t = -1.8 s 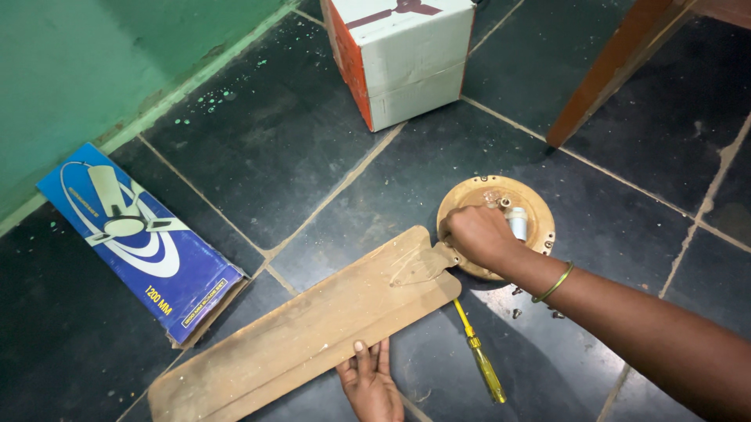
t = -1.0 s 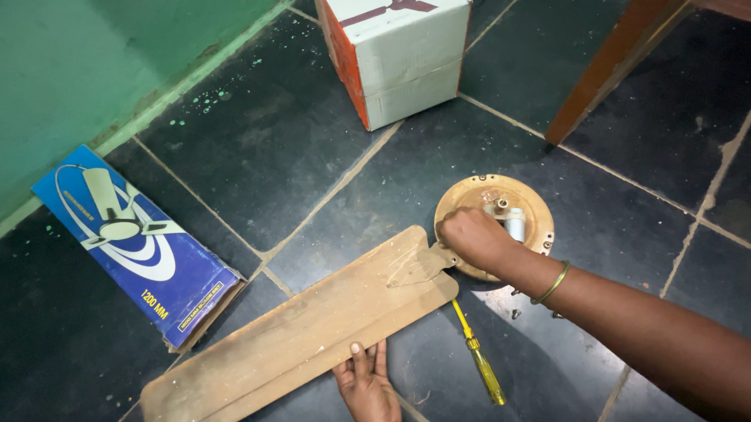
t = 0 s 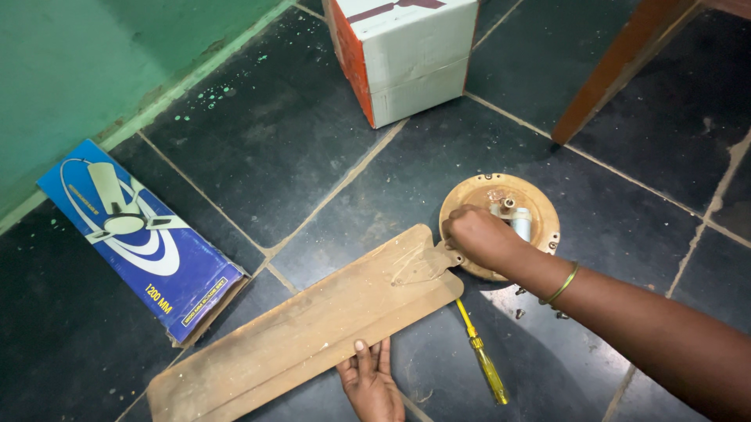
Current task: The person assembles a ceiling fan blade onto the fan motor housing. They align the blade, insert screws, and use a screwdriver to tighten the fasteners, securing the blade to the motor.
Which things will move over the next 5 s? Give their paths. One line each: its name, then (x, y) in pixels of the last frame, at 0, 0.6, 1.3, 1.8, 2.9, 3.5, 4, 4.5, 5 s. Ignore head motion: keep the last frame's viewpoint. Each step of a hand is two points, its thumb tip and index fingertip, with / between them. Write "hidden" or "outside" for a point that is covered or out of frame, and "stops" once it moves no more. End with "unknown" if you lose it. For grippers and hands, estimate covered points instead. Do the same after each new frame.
right hand: (450, 244)/(453, 237) (448, 243)/(449, 237) (463, 216)/(458, 212) (454, 245)/(446, 240) (441, 241)/(455, 234) (456, 241)/(448, 239) (452, 245)/(450, 235) (447, 268)/(451, 254) (507, 387)/(494, 377)

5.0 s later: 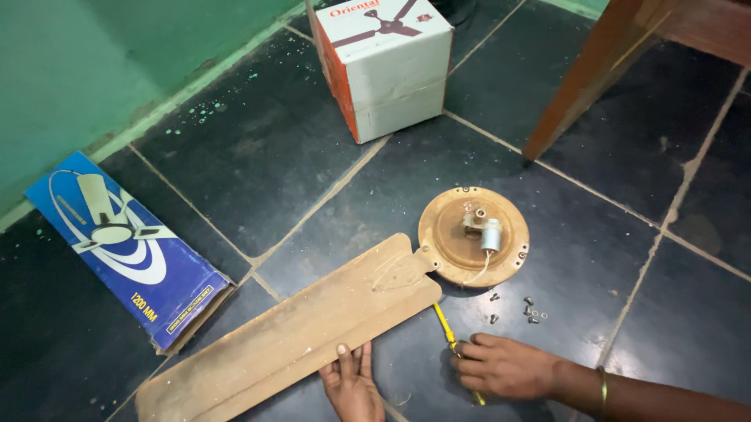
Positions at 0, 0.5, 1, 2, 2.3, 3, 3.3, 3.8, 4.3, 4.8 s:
yellow screwdriver: (456, 351) (468, 259) (449, 218) (437, 216) (440, 214) (432, 226) (429, 212) stops
right hand: (479, 386)/(468, 376) (480, 274)/(489, 232) (458, 224)/(454, 186) (443, 196)/(435, 179) (449, 204)/(433, 183) (423, 213)/(459, 204) (441, 206)/(437, 189) (447, 210)/(451, 200) (404, 188)/(435, 188) (415, 203)/(426, 190)

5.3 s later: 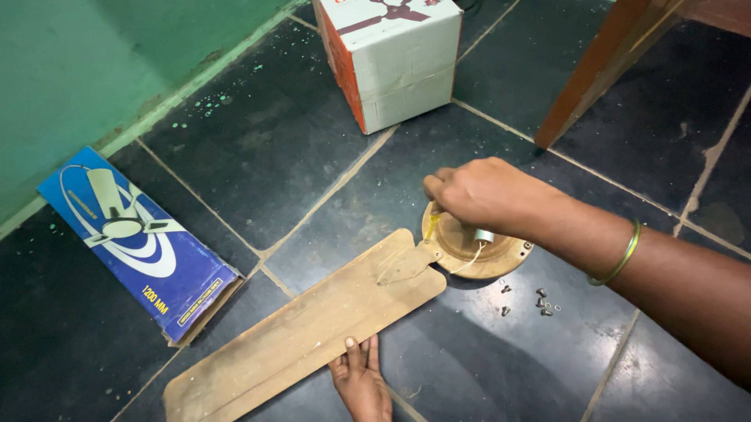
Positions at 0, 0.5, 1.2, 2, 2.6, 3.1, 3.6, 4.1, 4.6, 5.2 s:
yellow screwdriver: (435, 216) (432, 212) (426, 230) (421, 225) (434, 228) (433, 223) (433, 219) (434, 235) (428, 227) (421, 218)
left hand: (350, 341)/(341, 329) (341, 346)/(356, 342) (405, 339)/(370, 309) (413, 344)/(380, 310) stops
right hand: (446, 205)/(446, 192) (428, 200)/(444, 185) (429, 207)/(440, 208) (433, 216)/(437, 206) (449, 215)/(451, 210) (433, 234)/(439, 235) (438, 190)/(435, 188) (457, 238)/(454, 231) (403, 224)/(409, 224) (427, 206)/(421, 193)

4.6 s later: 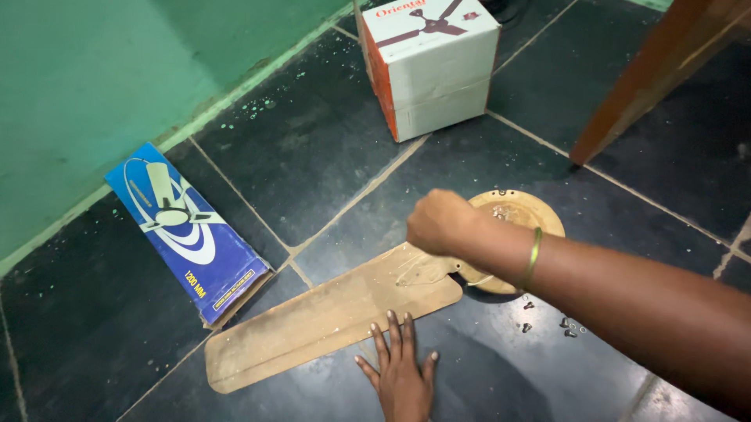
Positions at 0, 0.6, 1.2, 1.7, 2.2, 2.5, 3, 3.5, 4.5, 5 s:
tan fan blade: (336, 315) (332, 314) (337, 316) (326, 321) (326, 321) (326, 321) (326, 321) (336, 319) (337, 345) (339, 352)
yellow screwdriver: (454, 239) (448, 229) (471, 234) (467, 245) (462, 256) (457, 269) (476, 281) (468, 298) (461, 316) (513, 203)
small metal screw: (445, 255) (437, 253) (458, 263) (447, 270) (437, 277) (429, 288) (434, 299) (433, 295) (429, 286) (429, 286)
left hand: (435, 356)/(404, 314) (436, 355)/(403, 317) (439, 354)/(408, 320) (448, 350)/(424, 324) (431, 343)/(421, 325) (422, 352)/(410, 332) (377, 355)/(370, 344) (366, 361)/(365, 348) stops
right hand: (429, 234)/(435, 234) (454, 217)/(449, 205) (484, 225)/(490, 203) (433, 231)/(433, 232) (486, 253)/(490, 253) (482, 272)/(485, 274) (503, 290)/(512, 288) (465, 333)/(478, 327) (429, 338)/(442, 345) (528, 236)/(525, 212)

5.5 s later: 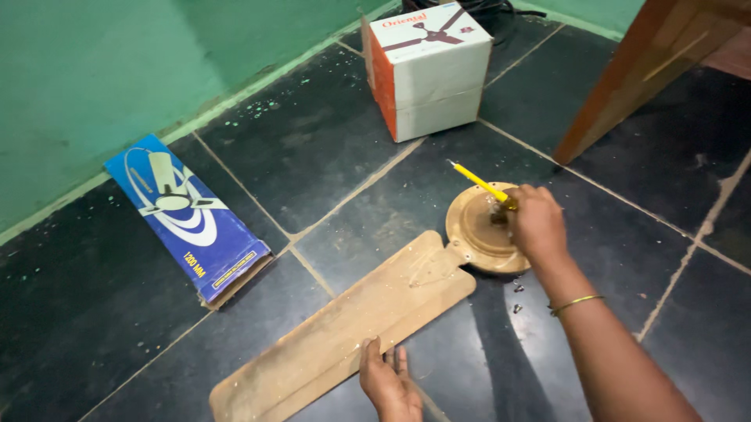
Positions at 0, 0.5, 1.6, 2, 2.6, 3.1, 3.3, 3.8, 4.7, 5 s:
tan fan blade: (346, 329) (344, 322) (337, 307) stops
yellow screwdriver: (487, 188) (497, 190) (496, 194) (499, 178) (489, 218) (473, 219) (473, 217) (466, 220) (464, 221) (453, 231)
left hand: (374, 343)/(370, 337) (361, 341)/(368, 332) (443, 332)/(399, 300) (450, 341)/(408, 308) (440, 347)/(398, 311) (438, 351)/(397, 316) stops
right hand: (511, 211)/(505, 197) (516, 218)/(514, 199) (516, 220)/(510, 200) (526, 207)/(529, 193) (518, 218)/(507, 218) (497, 214)/(500, 213) (499, 216)/(499, 210) (488, 211)/(488, 210) (485, 211)/(488, 211) (472, 222)/(482, 218)

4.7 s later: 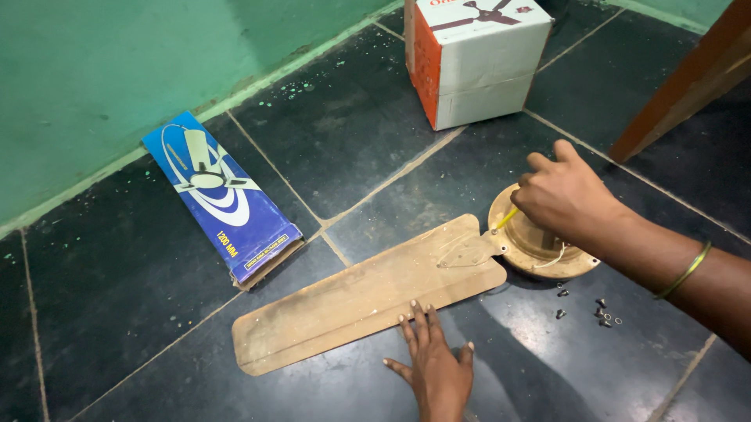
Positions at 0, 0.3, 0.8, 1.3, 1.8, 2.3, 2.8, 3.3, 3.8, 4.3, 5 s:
yellow screwdriver: (509, 216) (498, 225) (499, 220) (510, 215) (525, 222) (519, 230) (514, 238) (584, 322) (600, 384) (608, 369) (608, 369)
left hand: (471, 350)/(426, 312) (471, 350)/(426, 313) (470, 352)/(426, 311) (472, 351)/(425, 310) (477, 349)/(428, 308) (475, 338)/(428, 303) (477, 342)/(428, 305) (487, 343)/(441, 304) (536, 359)/(517, 317) (540, 366)/(529, 334) (534, 365)/(520, 333)
right hand: (534, 206)/(537, 207) (519, 218)/(530, 214) (490, 206)/(505, 205) (503, 196)/(509, 197) (523, 204)/(520, 202) (511, 207)/(509, 203) (525, 220)/(524, 216) (569, 326)/(570, 306) (550, 370)/(556, 344) (604, 358)/(613, 336) (572, 316)/(568, 312)

